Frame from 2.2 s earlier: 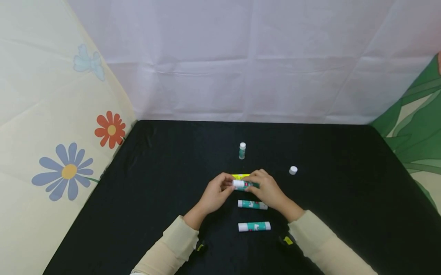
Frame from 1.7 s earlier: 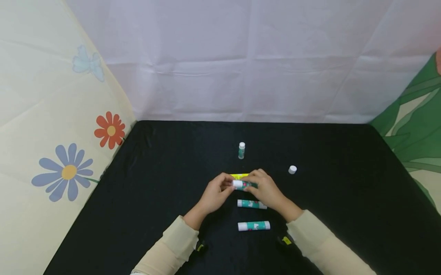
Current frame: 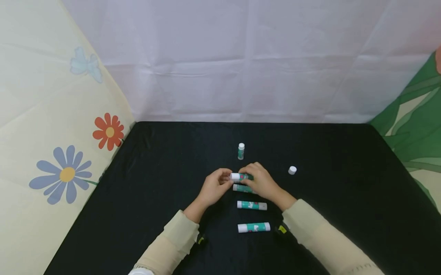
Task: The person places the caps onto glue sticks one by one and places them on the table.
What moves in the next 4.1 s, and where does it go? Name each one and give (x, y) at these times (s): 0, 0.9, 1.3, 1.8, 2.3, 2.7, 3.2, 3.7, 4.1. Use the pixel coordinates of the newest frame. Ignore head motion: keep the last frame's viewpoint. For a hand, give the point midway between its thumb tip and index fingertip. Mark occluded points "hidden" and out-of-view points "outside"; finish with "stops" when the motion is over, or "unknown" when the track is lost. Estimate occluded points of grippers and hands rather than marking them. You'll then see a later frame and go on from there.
teal and white glue stick: (242, 176) (249, 166) (250, 167) stops
left hand: (241, 178) (237, 168) (238, 164) (240, 162) (244, 157) (247, 153) (251, 152) (251, 152) unknown
right hand: (249, 178) (257, 167) (258, 167) (259, 167) (259, 167) (262, 168) (267, 166) (290, 164) unknown

